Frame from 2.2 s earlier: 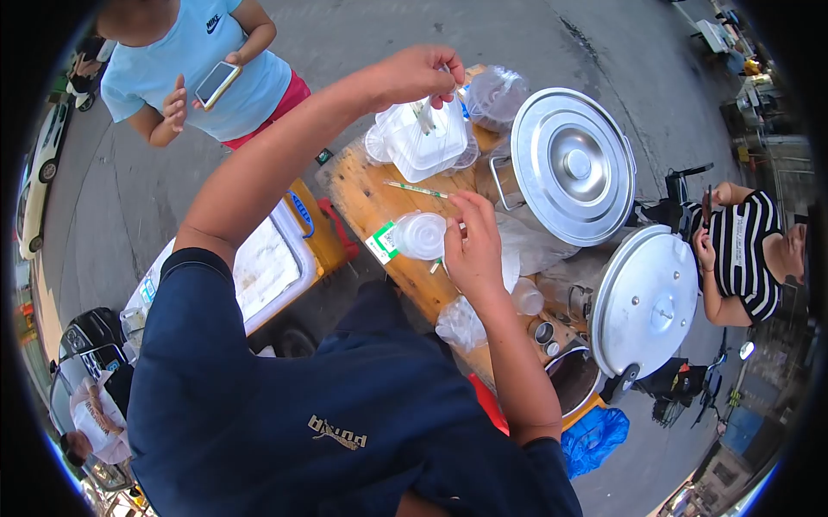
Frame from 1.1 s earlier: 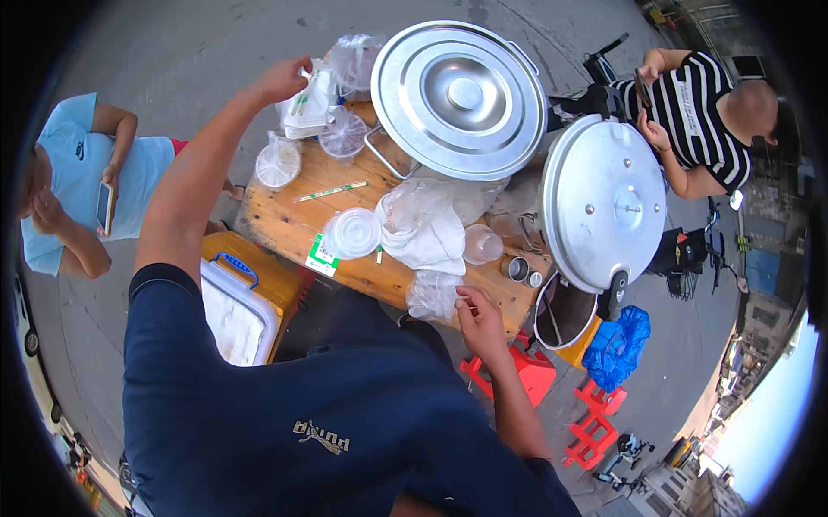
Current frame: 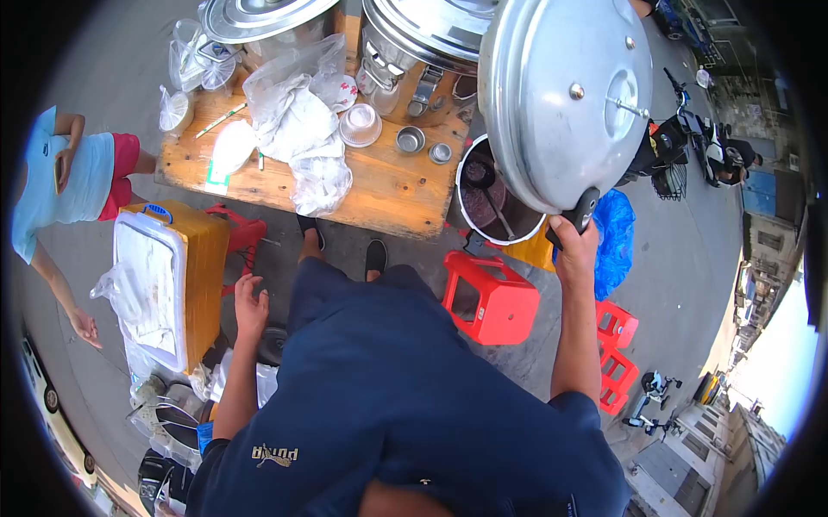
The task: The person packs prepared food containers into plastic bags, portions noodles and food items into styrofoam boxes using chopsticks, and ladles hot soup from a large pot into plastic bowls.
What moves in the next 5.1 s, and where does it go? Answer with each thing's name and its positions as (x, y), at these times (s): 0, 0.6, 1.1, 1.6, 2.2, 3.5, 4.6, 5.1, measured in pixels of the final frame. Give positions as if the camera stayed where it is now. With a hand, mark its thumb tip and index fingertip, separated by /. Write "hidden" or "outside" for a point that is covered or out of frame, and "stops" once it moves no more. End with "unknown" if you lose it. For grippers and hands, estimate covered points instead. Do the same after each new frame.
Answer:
pressure cooker lid with black handle: (569, 97) (515, 198) (501, 200) hidden hidden hidden hidden hidden
blue plastic cover sheet: hidden (234, 461) (234, 461) (264, 502) (278, 505) (292, 498) stops
pair of wooden chopsticks: hidden hidden hidden hidden (311, 506) hidden hidden (289, 448)
left hand: (263, 288)/(260, 274) (281, 324)/(278, 313) (276, 379)/(270, 370) (307, 475)/(296, 481) outside (473, 512)/(473, 510) (458, 484)/(458, 483) outside
right hand: (556, 214)/(560, 203) (497, 247)/(496, 251) (488, 241)/(492, 243) (289, 338)/(288, 330) (225, 501)/(224, 495) (296, 458)/(295, 461) (330, 499)/(330, 496) (280, 453)/(280, 449)

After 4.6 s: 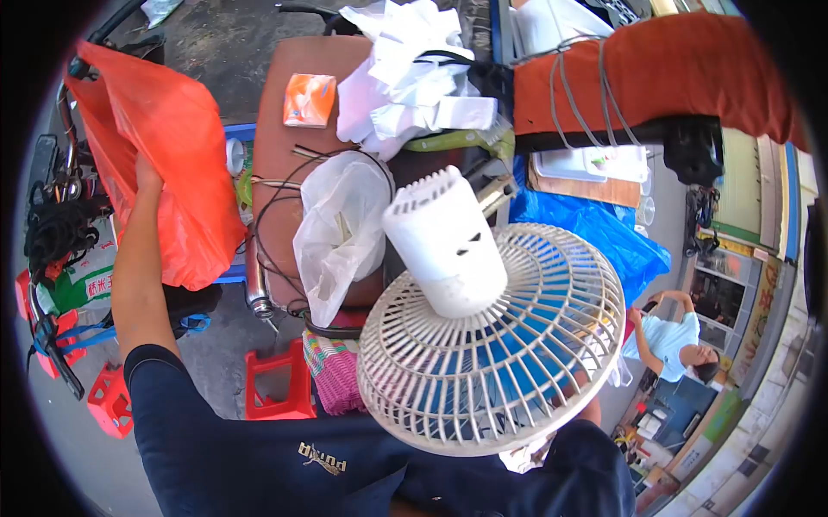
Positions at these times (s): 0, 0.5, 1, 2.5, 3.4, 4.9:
white foam clamshell box: hidden (66, 316) (611, 333) (574, 310) hidden (582, 312)
pair of wooden chopsticks: hidden (538, 276) hidden (659, 361) (537, 259) (632, 304)
left hand: (158, 144)/(158, 136) (50, 339)/(47, 311) (626, 298)/(622, 291) (573, 306)/(568, 297) unknown
right hand: (545, 267)/(539, 266) (551, 264)/(547, 264) (543, 258)/(540, 254) (656, 366)/(652, 358) (539, 251)/(535, 252) (632, 294)/(625, 291)

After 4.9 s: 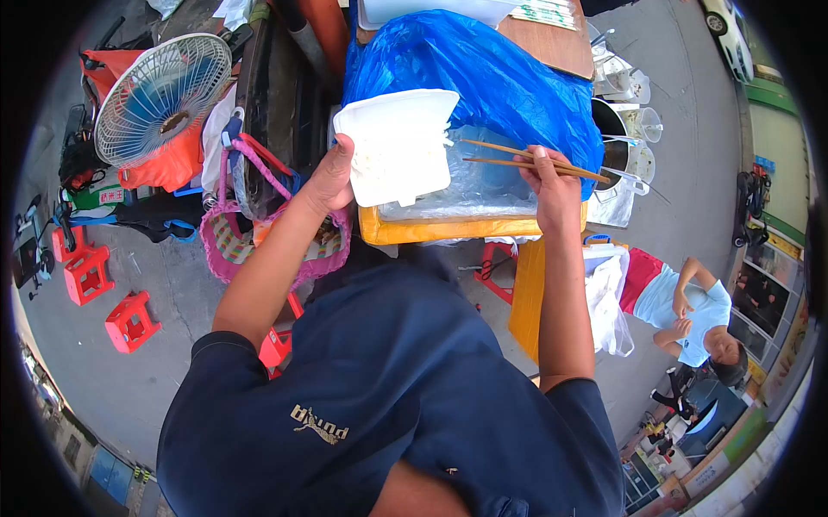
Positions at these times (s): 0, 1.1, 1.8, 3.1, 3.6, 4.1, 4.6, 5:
white foam clamshell box: (396, 146) (399, 151) hidden (394, 121) (407, 112) (562, 217) (626, 286) (651, 270)
pair of wooden chopsticks: (536, 162) (532, 186) (551, 221) (504, 273) hidden hidden hidden hidden
right hand: (534, 147)/(527, 147) (557, 183)/(550, 181) (553, 203)/(544, 197) (494, 256)/(499, 244) (387, 191)/(393, 181) (564, 312)/(567, 306) (628, 354)/(633, 356) (625, 356)/(630, 348)

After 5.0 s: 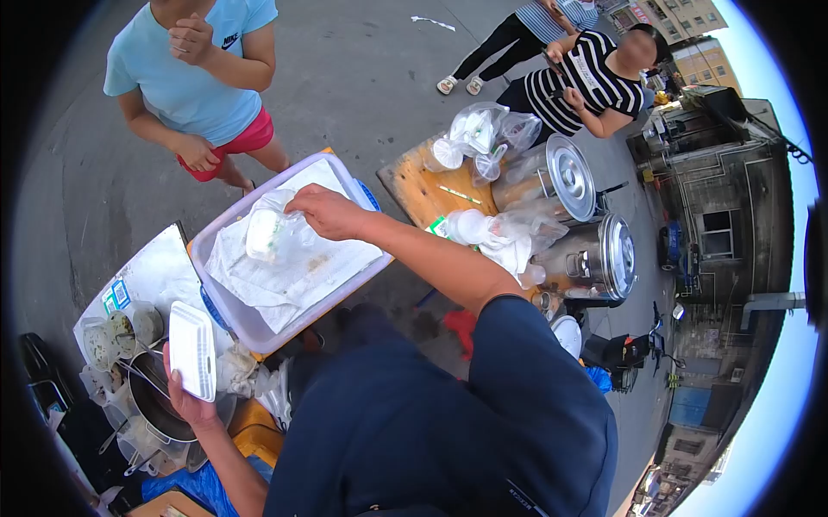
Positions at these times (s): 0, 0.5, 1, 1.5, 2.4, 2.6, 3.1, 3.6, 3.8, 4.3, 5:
white foam clamshell box: (192, 350) (183, 319) (177, 318) (155, 347) (136, 322) (141, 284) (145, 276) (152, 306) (157, 378) (192, 492) (170, 477)
clear plastic bag holding a food box: (272, 230) (276, 230) (271, 240) (234, 261) hidden hidden hidden (176, 298) stops
long steel ladle: hidden hidden hidden hidden (157, 366) (157, 366) (157, 366) (157, 366) (157, 366) (172, 388) (177, 378)
left hand: (178, 371)/(173, 339) (165, 336)/(163, 307) (163, 338)/(163, 311) (141, 366)/(137, 341) (123, 340)/(121, 323) (130, 301)/(129, 286) (133, 289)/(133, 277) (140, 324)/(142, 305) (150, 401)/(146, 379) outside/(185, 499) (173, 511)/(158, 479)
right hand: (310, 210)/(293, 207) (289, 205)/(288, 187) (286, 229)/(273, 217) (201, 246)/(193, 240) (159, 313)/(148, 306) (179, 288)/(174, 280) (256, 269)/(255, 266) (270, 272)/(271, 267) (189, 348)/(188, 337) (161, 385)/(165, 379) (170, 368)/(171, 365)

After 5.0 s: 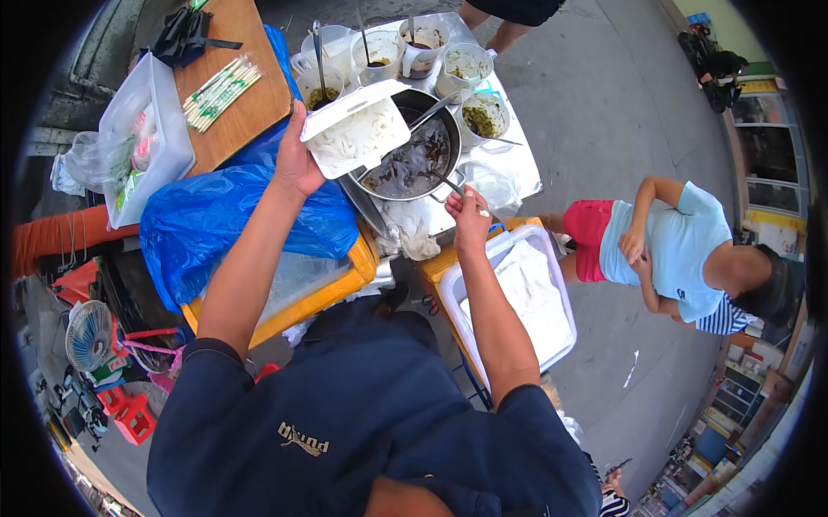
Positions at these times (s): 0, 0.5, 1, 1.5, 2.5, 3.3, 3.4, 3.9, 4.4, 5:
white foam clamshell box: (356, 131) (368, 118) (398, 124) (396, 121) (457, 273) (499, 320) (500, 318) (475, 228) (473, 197) (478, 182)
long steel ladle: (450, 185) (474, 160) (456, 144) (494, 156) (387, 195) stops
left hand: (299, 101)/(349, 102) (314, 80)/(360, 85) (348, 78)/(398, 86) (346, 79)/(391, 86) (490, 232)/(496, 250) (520, 304)/(521, 291) (526, 269)/(524, 241) (503, 186)/(489, 184) (476, 190)/(478, 190) (481, 199)/(484, 200)
right hand: (472, 189)/(467, 184) (525, 180)/(513, 174) (501, 166)/(494, 154) (504, 208)/(504, 189) (490, 287)/(493, 273) (527, 344)/(528, 338) (529, 340)/(533, 329) (512, 235)/(519, 211) (497, 190)/(499, 188) (499, 176)/(505, 182)

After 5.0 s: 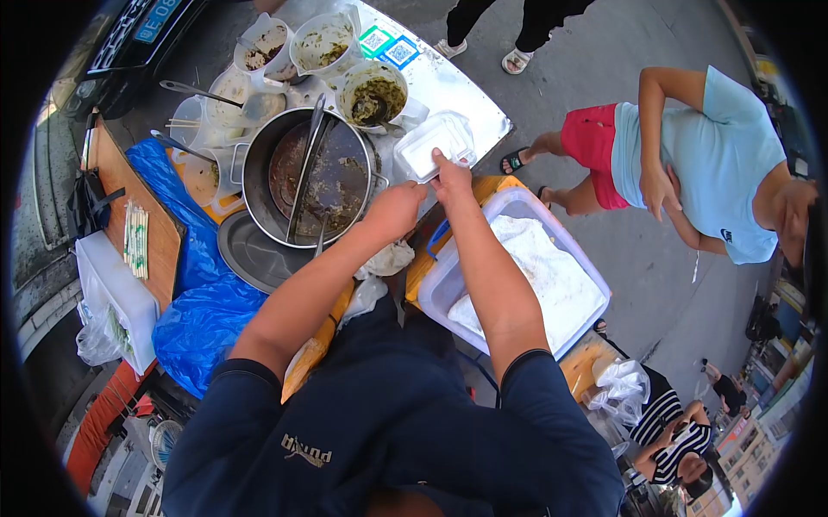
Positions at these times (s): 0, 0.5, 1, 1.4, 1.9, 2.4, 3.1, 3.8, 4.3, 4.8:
translucent bin lid with white towel: (517, 278) (517, 278) (517, 278) (517, 278) (525, 278) (460, 335) (312, 394) (304, 373) (280, 351) (280, 351)
left hand: (415, 200)/(419, 198) (422, 197)/(427, 193) (425, 178)/(426, 173) (423, 196)/(421, 171) (344, 398)/(345, 378) (203, 472)/(204, 466) (204, 394)/(206, 393) (193, 407)/(194, 406) unknown
right hand: (437, 148)/(454, 147) (443, 146)/(452, 145) (475, 147)/(507, 131) (559, 326)/(576, 321) (555, 361)/(553, 351) (470, 398)/(473, 379) (342, 396)/(352, 384) (371, 407)/(385, 396) unknown

